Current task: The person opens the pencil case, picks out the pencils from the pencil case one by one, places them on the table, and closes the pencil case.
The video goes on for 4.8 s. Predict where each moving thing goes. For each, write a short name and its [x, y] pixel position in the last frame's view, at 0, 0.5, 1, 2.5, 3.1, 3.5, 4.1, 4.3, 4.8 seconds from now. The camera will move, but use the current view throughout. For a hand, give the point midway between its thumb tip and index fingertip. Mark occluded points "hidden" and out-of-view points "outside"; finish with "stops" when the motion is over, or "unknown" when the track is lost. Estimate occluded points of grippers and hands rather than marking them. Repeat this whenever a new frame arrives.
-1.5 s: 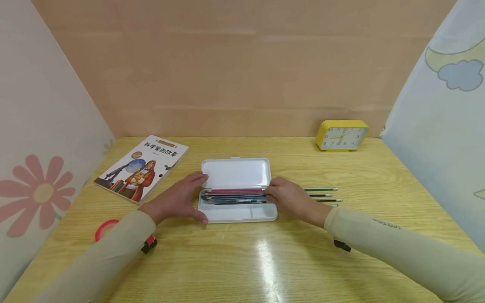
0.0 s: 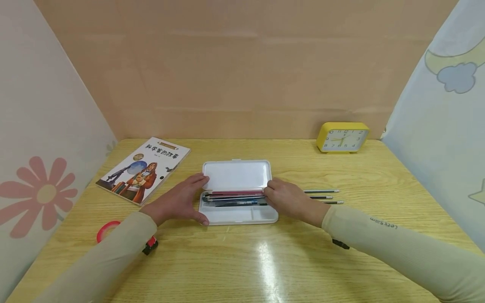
dark blue striped pencil: [237, 197] [240, 197] [257, 203] [312, 216] stops
right hand: [271, 200] [275, 203] [292, 209] [350, 221] [351, 218] [350, 218] [345, 218] [337, 216] [306, 216]

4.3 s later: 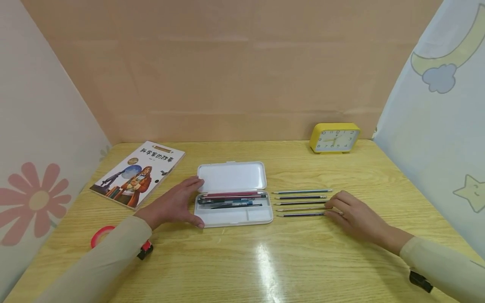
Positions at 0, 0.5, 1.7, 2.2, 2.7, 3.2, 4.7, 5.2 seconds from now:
red striped pencil: [233, 195] [233, 195] [233, 195] [233, 195] [233, 195] [234, 196] [280, 215] [301, 220]
right hand: [331, 215] [300, 215] [265, 202] [263, 202] [264, 201] [264, 201] [319, 218] [336, 223]

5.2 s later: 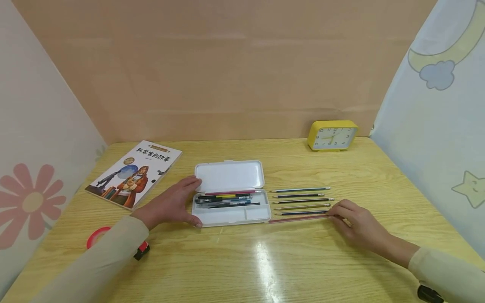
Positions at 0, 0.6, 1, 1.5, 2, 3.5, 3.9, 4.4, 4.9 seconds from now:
right hand: [334, 221] [343, 224] [344, 223] [343, 223] [344, 222] [281, 202] [266, 198] [259, 197] [259, 195]

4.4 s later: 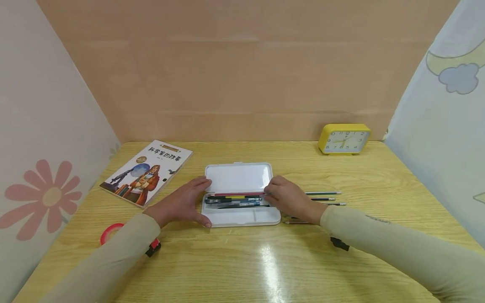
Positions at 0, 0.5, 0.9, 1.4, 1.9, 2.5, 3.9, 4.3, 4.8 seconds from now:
red pencil: [240, 194] [240, 194] [240, 194] [251, 201] [287, 205] [318, 224] [318, 230] stops
right hand: [269, 199] [268, 197] [270, 197] [283, 205] [318, 210] [356, 227] [357, 236] [354, 227] [310, 180]

